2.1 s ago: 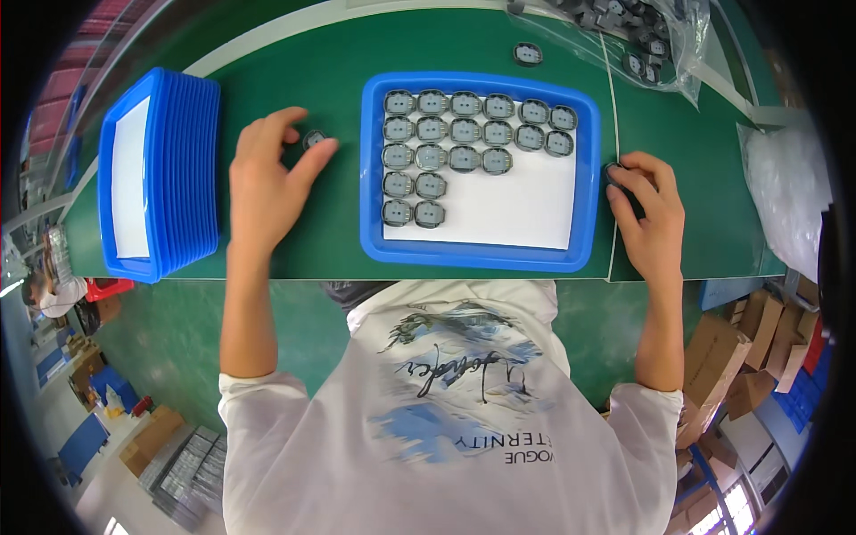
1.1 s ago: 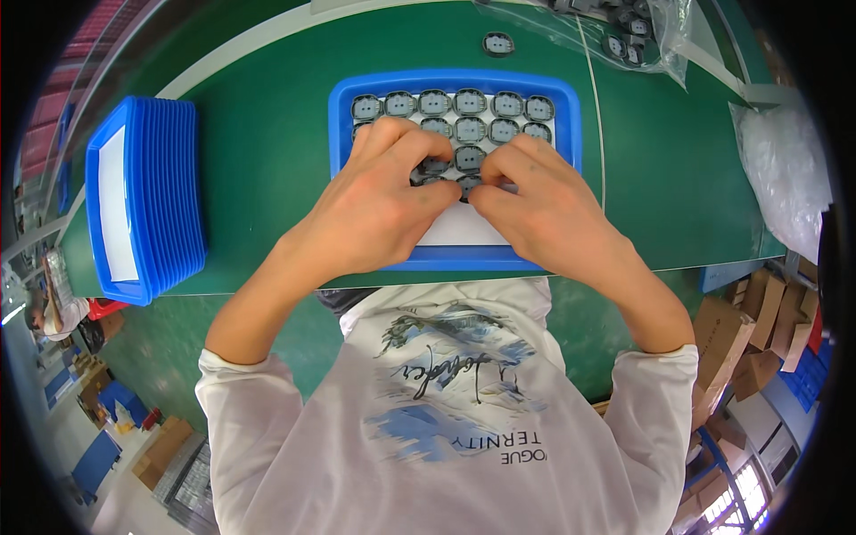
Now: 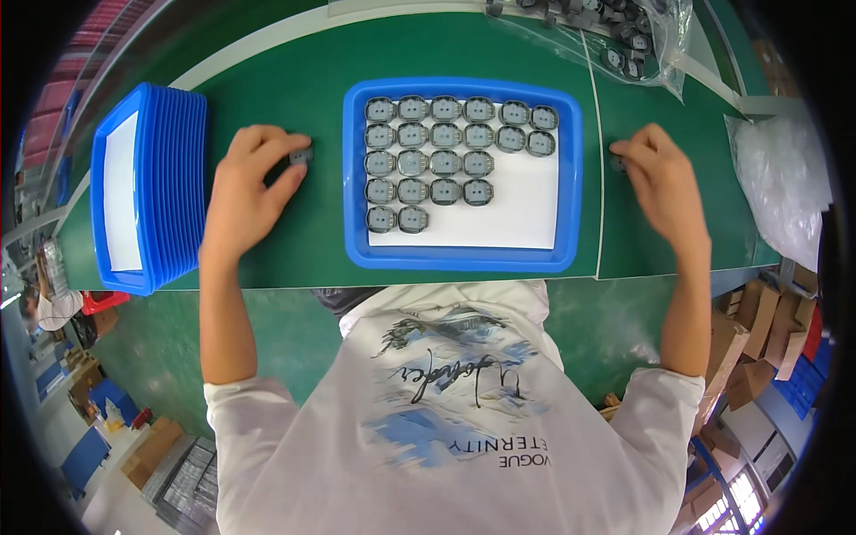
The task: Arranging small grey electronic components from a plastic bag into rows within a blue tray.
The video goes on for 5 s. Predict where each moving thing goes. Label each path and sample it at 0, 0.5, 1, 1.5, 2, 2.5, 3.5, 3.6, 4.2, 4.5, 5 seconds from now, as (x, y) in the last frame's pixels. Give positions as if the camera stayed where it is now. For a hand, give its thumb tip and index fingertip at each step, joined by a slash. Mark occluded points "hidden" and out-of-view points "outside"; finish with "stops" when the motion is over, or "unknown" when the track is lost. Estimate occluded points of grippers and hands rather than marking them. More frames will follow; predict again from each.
small grey component: (300, 155) (450, 220) (459, 222) (452, 221) (444, 220) stops
small grey component: (618, 160) (590, 194) (486, 222) (477, 220) stops
small grey component: hidden hidden hidden hidden hidden (328, 108) hidden hidden hidden hidden (267, 164)
small grey component: (380, 136) (380, 136) (380, 136) (380, 136) (380, 136) (380, 136) (380, 136) (385, 137) (391, 136) (387, 134) (293, 140)
left hand: (297, 168)/(302, 139) (440, 243)/(458, 215) (448, 242)/(463, 217) (454, 226)/(463, 201) (500, 4)/outside (323, 131)/(326, 109) (369, 156)/(390, 124) (374, 152)/(394, 124) (374, 149)/(392, 135) (372, 143)/(389, 121) (267, 151)/(264, 142)
right hand: (630, 158)/(620, 143) (591, 205)/(601, 189) (506, 245)/(511, 238) (506, 214)/(507, 192) (557, 14)/(573, 21) (598, 173)/(617, 171) (621, 182)/(625, 174) (620, 183)/(624, 172) unknown

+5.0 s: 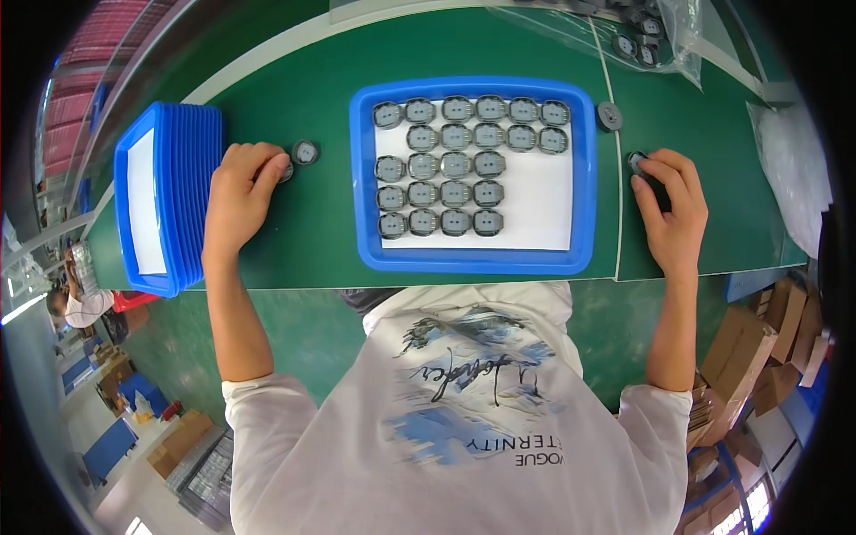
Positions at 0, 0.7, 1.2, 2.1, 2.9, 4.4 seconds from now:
small grey component: (285, 171) (476, 190) (492, 179) (515, 162) stops
small grey component: (305, 152) (305, 152) (305, 152) (311, 149) (387, 133) (383, 138)
small grey component: (637, 162) (609, 191) (553, 177) (546, 163) stops
small grey component: (610, 116) (610, 116) (610, 116) (610, 122) (628, 123) (568, 193)
left hand: (284, 159)/(280, 150) (466, 213)/(480, 169) (515, 193)/(529, 172) (313, 169)/(315, 135) (388, 155)/(400, 124) (333, 36)/(331, 38)
right hand: (642, 181)/(646, 165) (625, 206)/(631, 196) (569, 203)/(568, 196) (624, 144)/(624, 115) (633, 131)/(635, 116) (584, 221)/(580, 207)

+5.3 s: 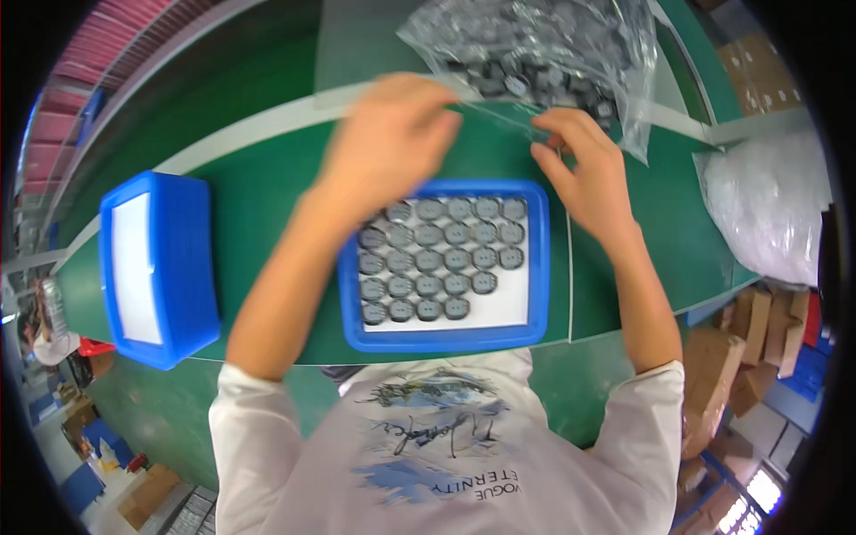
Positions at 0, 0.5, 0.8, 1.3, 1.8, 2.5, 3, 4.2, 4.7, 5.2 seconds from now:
small grey component: hidden hidden hidden hidden (281, 257) (470, 307) (473, 308) stops
small grey component: hidden hidden hidden hidden (605, 234) (549, 280) (504, 281) stops
small grey component: hidden hidden hidden hidden hidden hidden hidden hidden (604, 217) (585, 251)
small grey component: hidden hidden hidden hidden hidden hidden hidden (550, 120) (482, 163) (482, 163)
left hand: (448, 122)/(446, 104) (512, 96)/(503, 80) (388, 120)/(388, 109) (312, 221)/(304, 200) (283, 269)/(274, 250) (465, 329)/(484, 308) (455, 326)/(487, 309) (485, 410)/(501, 391) (453, 436)/(475, 396) (271, 221)/(274, 211)
right hand: (538, 156)/(535, 123) (524, 78)/(523, 63) (514, 77)/(526, 75) (561, 105)/(559, 95) (605, 247)/(605, 235) (562, 292)/(566, 285) (516, 299)/(515, 295) (556, 83)/(552, 67) (608, 214)/(605, 193) (588, 262)/(594, 251)

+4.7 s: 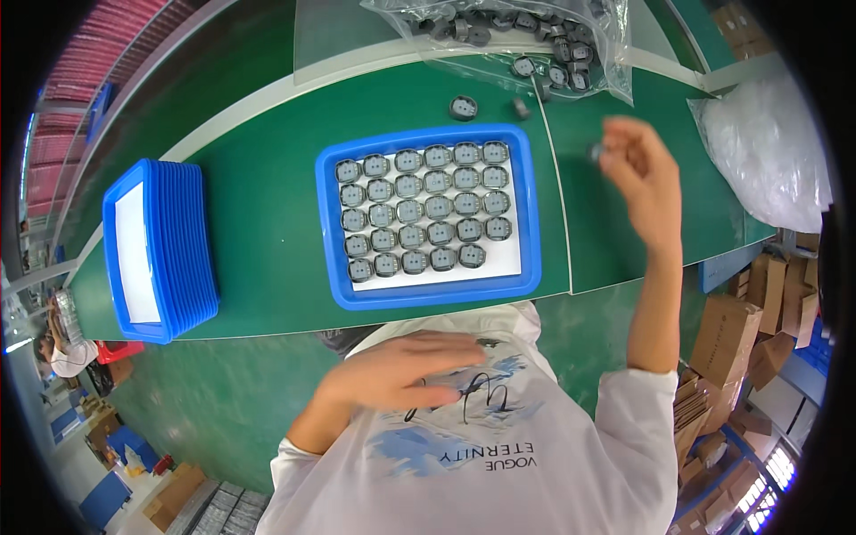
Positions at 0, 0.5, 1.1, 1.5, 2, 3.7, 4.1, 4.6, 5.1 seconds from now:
blue tray with white paper liner: (429, 215) (429, 215) (429, 215) (429, 213) (418, 195) (376, 100) (438, 141) (577, 278) (577, 297)
small grey component: (352, 195) (352, 195) (352, 195) (352, 195) (352, 195) (352, 195) (352, 195) (352, 195) (529, 270)
small grey component: (598, 152) (587, 190) (513, 257) (619, 323) stops
small grey component: (348, 171) (348, 171) (348, 171) (348, 171) (348, 171) (348, 171) (348, 171) (348, 171) (530, 256)
left hand: (457, 395)/(479, 352) (266, 188)/(268, 180) (274, 197)/(271, 186) (347, 237)/(315, 190) (325, 436)/(304, 409) (266, 320)/(269, 323) (243, 332)/(245, 331) (485, 418)/(476, 406) (542, 297)/(550, 288)
right hand: (603, 152)/(597, 131) (589, 204)/(593, 191) (526, 256)/(523, 238) (529, 213)/(535, 199) (519, 181)/(521, 178) (436, 91)/(447, 90) (523, 136)/(522, 134) (633, 287)/(631, 282) (632, 285)/(632, 268)

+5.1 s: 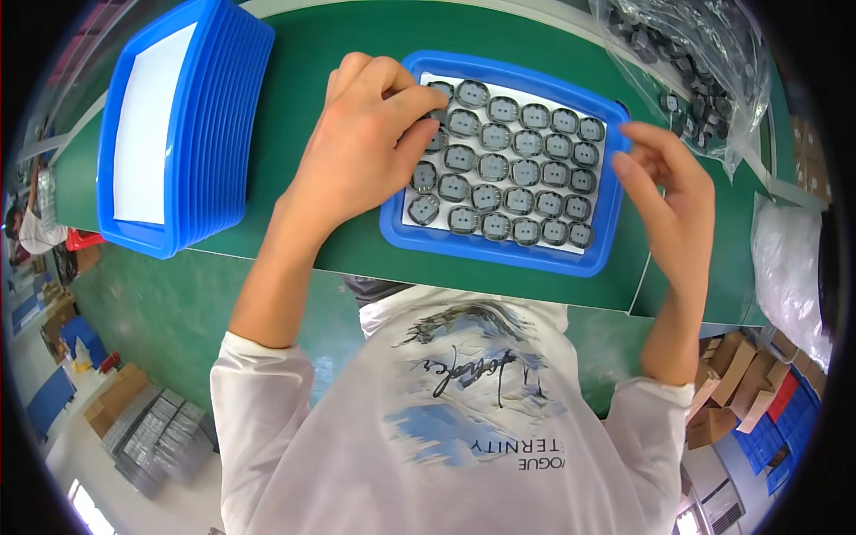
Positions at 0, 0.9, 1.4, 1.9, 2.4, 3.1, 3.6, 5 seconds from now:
small grey component: (436, 115) (385, 108) (652, 149) (630, 216) (470, 98) (427, 106) stops
small grey component: (440, 92) (362, 110) (448, 88) (439, 85) stops
left hand: (424, 125)/(438, 104) (337, 102)/(340, 99) (426, 78)/(435, 63) (423, 96)/(437, 81) (401, 166)/(407, 135) (407, 158)/(408, 116) (435, 134)/(462, 32) (419, 205)/(386, 105)
right hand: (619, 161)/(621, 133) (376, 131)/(375, 110) (660, 153)/(656, 135) (625, 231)/(630, 216) (493, 121)/(491, 110) (450, 118)/(439, 102) (481, 171)/(469, 153) (461, 167)/(449, 152)

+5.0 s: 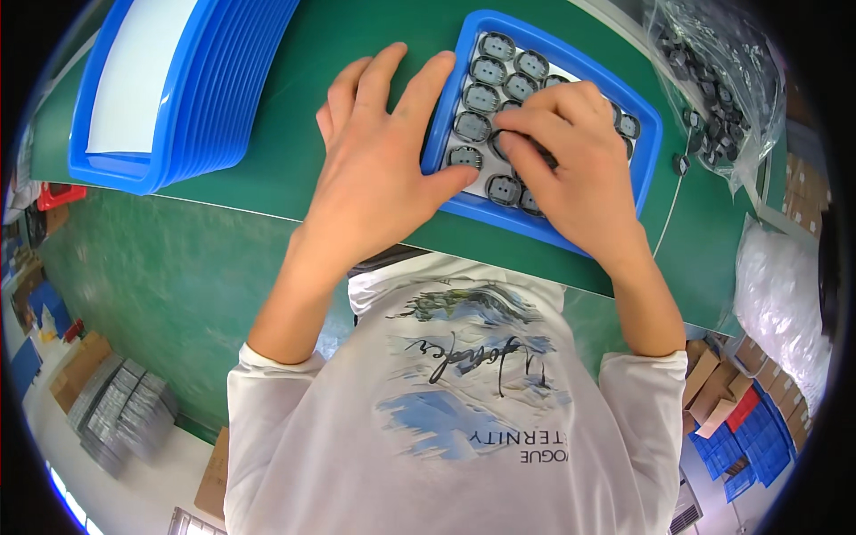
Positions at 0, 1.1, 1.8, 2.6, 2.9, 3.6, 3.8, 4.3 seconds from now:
left hand: (453, 171)/(446, 58) (494, 162)/(514, 145) (498, 179)/(528, 142) (479, 154)/(517, 98) (476, 154)/(518, 103) (483, 181)/(531, 140) (481, 179)/(518, 136) (479, 184)/(515, 136)
right hand: (511, 139)/(505, 121) (541, 82)/(541, 70) (567, 141)/(570, 122) (535, 194)/(540, 151) (542, 179)/(556, 124) (545, 172)/(556, 119) (539, 169)/(546, 113) (572, 143)/(570, 90)

